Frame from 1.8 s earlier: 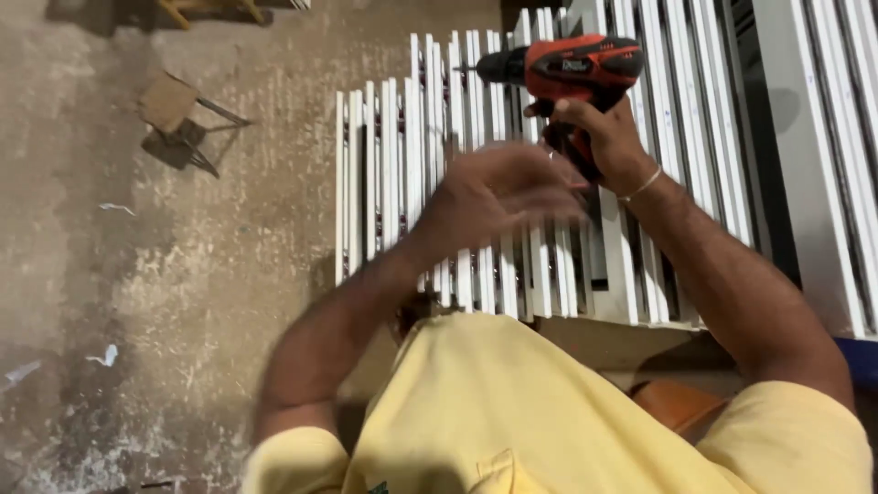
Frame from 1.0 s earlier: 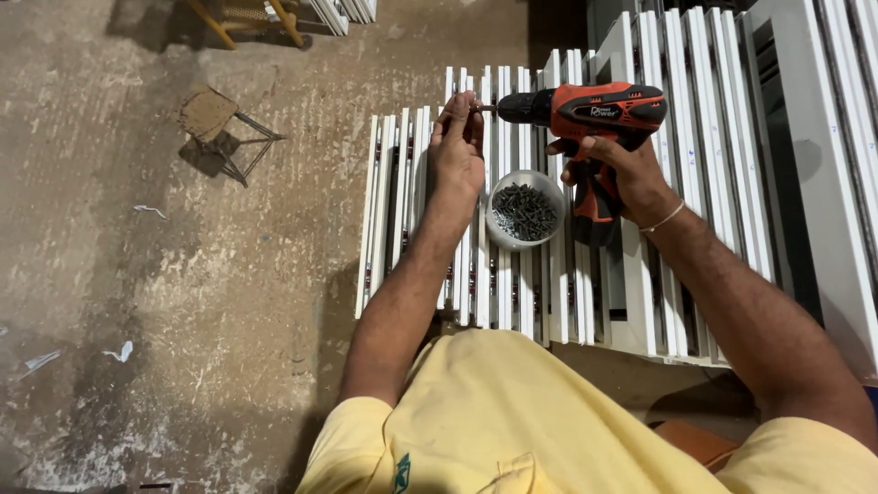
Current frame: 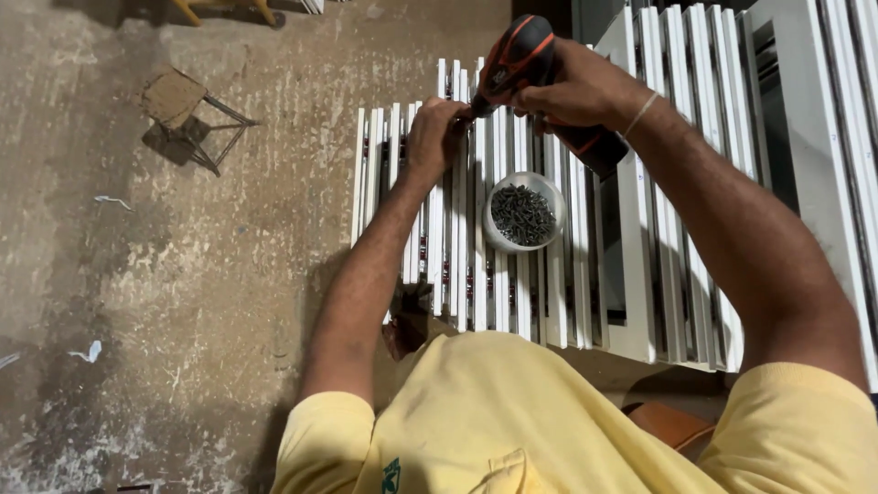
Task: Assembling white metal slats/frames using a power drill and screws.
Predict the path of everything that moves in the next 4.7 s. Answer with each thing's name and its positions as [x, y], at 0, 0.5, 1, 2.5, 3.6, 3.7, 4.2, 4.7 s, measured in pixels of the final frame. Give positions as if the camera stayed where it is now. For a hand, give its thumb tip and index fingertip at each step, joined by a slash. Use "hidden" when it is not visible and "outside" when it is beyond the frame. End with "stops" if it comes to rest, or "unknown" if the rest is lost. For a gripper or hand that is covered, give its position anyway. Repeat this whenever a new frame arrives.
red and black cordless drill: [524, 66] [510, 63] [510, 72] [655, 183] [656, 170] [639, 185] [609, 198] [612, 187]
left hand: [463, 119]/[471, 113] [465, 103]/[467, 93] [486, 54]/[483, 48] [518, 222]/[525, 209] [501, 234]/[510, 227] [491, 225]/[498, 214] [465, 208]/[470, 200] [470, 209]/[476, 198]
right hand: [521, 99]/[515, 69] [510, 92]/[503, 71] [491, 102]/[498, 96] [608, 145]/[600, 139] [652, 200]/[628, 184] [640, 208]/[617, 193] [602, 231]/[588, 204] [618, 219]/[598, 203]

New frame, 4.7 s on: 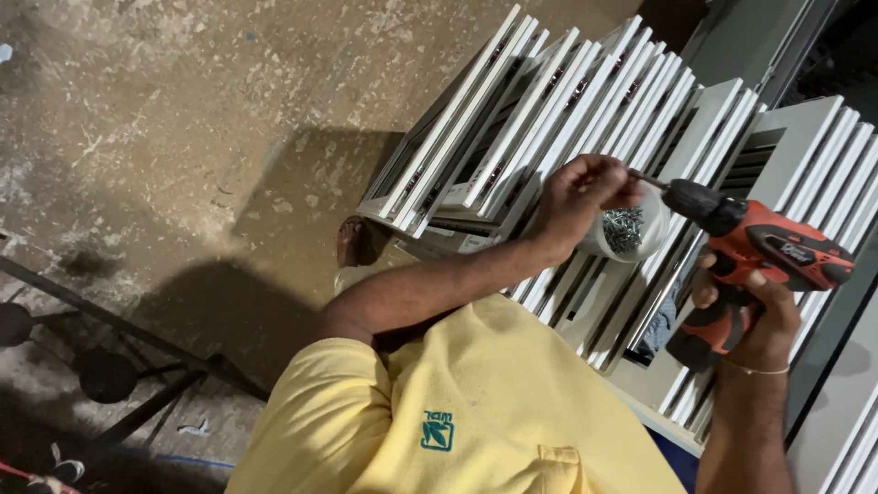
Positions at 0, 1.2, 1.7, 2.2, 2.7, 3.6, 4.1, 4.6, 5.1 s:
red and black cordless drill: [761, 252] [713, 226] [716, 232] outside outside outside outside outside [735, 27]
small metal screw: [631, 173] [567, 163] [553, 182] [544, 39] hidden hidden hidden hidden hidden
left hand: [618, 176]/[625, 170] [549, 159]/[557, 157] [543, 166]/[545, 162] [547, 42]/[551, 35] [528, 38]/[533, 33] outside outside outside [649, 181]/[638, 174]
right hand: [744, 282]/[728, 254] [694, 250]/[675, 229] [699, 251]/[681, 228] [640, 36]/outside [587, 17]/outside [565, 22]/[568, 7] [564, 24]/[570, 13] [560, 25]/[564, 19] outside

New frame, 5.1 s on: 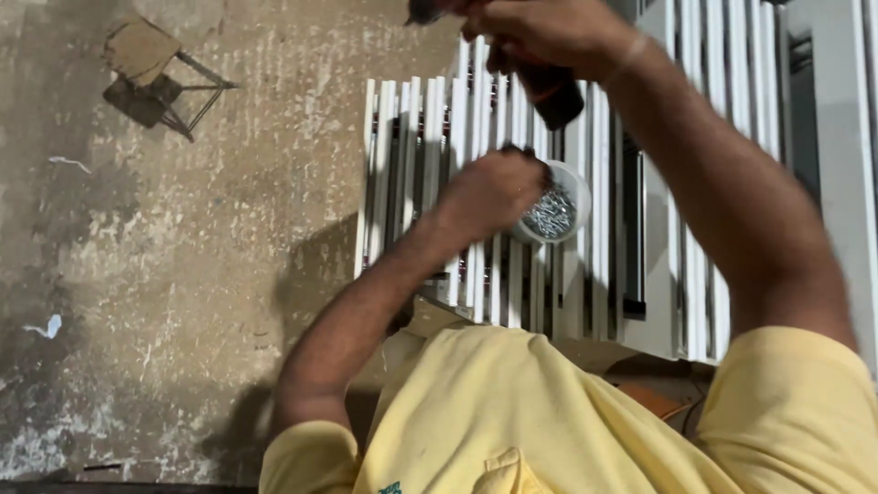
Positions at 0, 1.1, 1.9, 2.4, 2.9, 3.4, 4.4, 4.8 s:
red and black cordless drill: [521, 41] [713, 193] [611, 139] [451, 50] [433, 66] [437, 65] [430, 71] [434, 61]
small metal screw: hidden [543, 138] [482, 153] hidden hidden hidden hidden hidden
left hand: [543, 177]/[533, 174] [533, 152]/[538, 142] [477, 160]/[484, 161] [396, 110]/[403, 104] [399, 113]/[403, 118] [399, 56]/[403, 39] [432, 51]/[423, 66] [435, 70]/[424, 61]
right hand: [485, 21]/[472, 8] [683, 225]/[677, 184] [616, 180]/[577, 118] [450, 83]/[438, 59] [433, 95]/[430, 80] [433, 97]/[427, 83] [419, 101]/[424, 94] [433, 93]/[430, 75]

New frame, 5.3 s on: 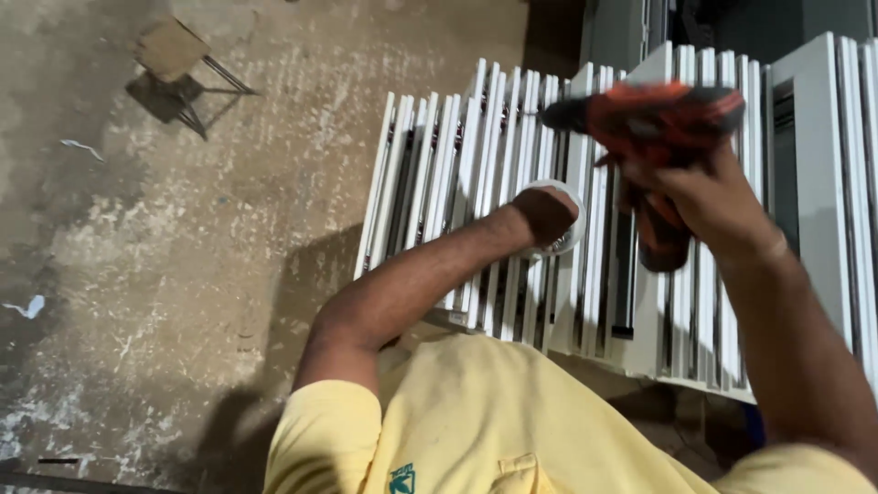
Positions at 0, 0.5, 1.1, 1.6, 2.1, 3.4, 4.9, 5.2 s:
red and black cordless drill: [652, 126] [671, 192] [648, 199] [641, 188] [661, 185] [433, 75] [434, 96] [440, 93]
left hand: [556, 231]/[553, 226] [531, 226]/[535, 209] [504, 137]/[500, 133] [497, 129]/[493, 131] [504, 140]/[494, 135] [412, 114]/[414, 117] unknown
right hand: [632, 169]/[624, 95] [642, 219]/[639, 188] [617, 222]/[612, 192] [608, 220]/[601, 182] [636, 215]/[620, 189] [428, 94]/[425, 76] [409, 107]/[418, 112] [414, 103]/[417, 107]

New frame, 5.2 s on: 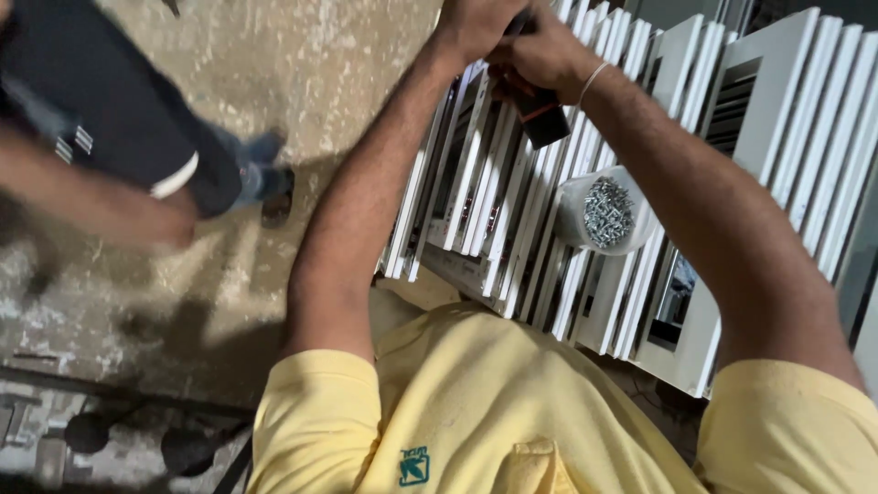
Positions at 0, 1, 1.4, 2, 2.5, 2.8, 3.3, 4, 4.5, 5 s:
red and black cordless drill: [519, 38] [818, 237] [755, 279] [742, 260] [687, 139] [562, 22] [518, 29] [518, 38] [509, 44] [506, 43]
small metal screw: hidden hidden [576, 154] [572, 145] [521, 100] [477, 56] hidden hidden hidden hidden
left hand: outside [587, 214]/[599, 194] [566, 143]/[572, 120] [557, 142]/[566, 117] [512, 105]/[519, 95] [466, 46]/[474, 47] [468, 64]/[471, 67] [534, 20]/[520, 14] [518, 30]/[512, 25] [512, 28]/[506, 21]
right hand: [485, 47]/[486, 52] [751, 257]/[785, 199] [710, 303]/[725, 253] [692, 284]/[702, 233] [680, 209]/[669, 95] [541, 64]/[537, 27] [504, 70]/[506, 48] [492, 73]/[496, 56] [483, 75]/[489, 56] [480, 77]/[484, 69]

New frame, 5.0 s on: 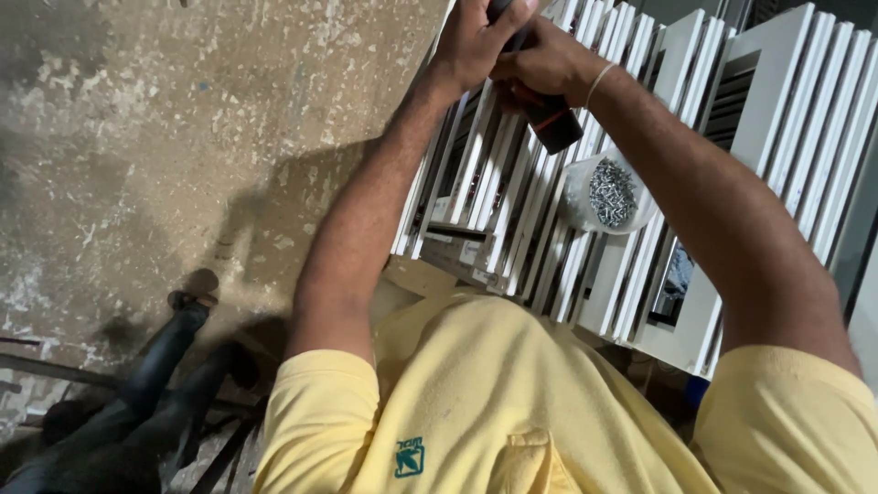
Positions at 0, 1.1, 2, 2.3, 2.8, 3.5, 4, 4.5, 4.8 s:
red and black cordless drill: [516, 36] [784, 190] [766, 220] [735, 221] [728, 214] [710, 212] [695, 212] [666, 221] [634, 200]
small metal screw: hidden hidden [529, 121] [592, 98] [595, 99] [582, 108] [568, 127] hidden hidden
left hand: [524, 20]/[515, 15] [565, 180]/[570, 168] [557, 96]/[551, 93] [584, 95]/[588, 85] [584, 105]/[588, 94] [575, 114]/[585, 103] [557, 121]/[589, 100] [527, 194]/[539, 189] [512, 187]/[513, 192]
right hand: [489, 69]/[492, 61] [753, 216]/[737, 200] [725, 238]/[716, 208] [698, 242]/[702, 198] [689, 236]/[684, 202] [667, 235]/[669, 200] [662, 237]/[664, 197] [661, 266]/[634, 194] [626, 243]/[606, 183]

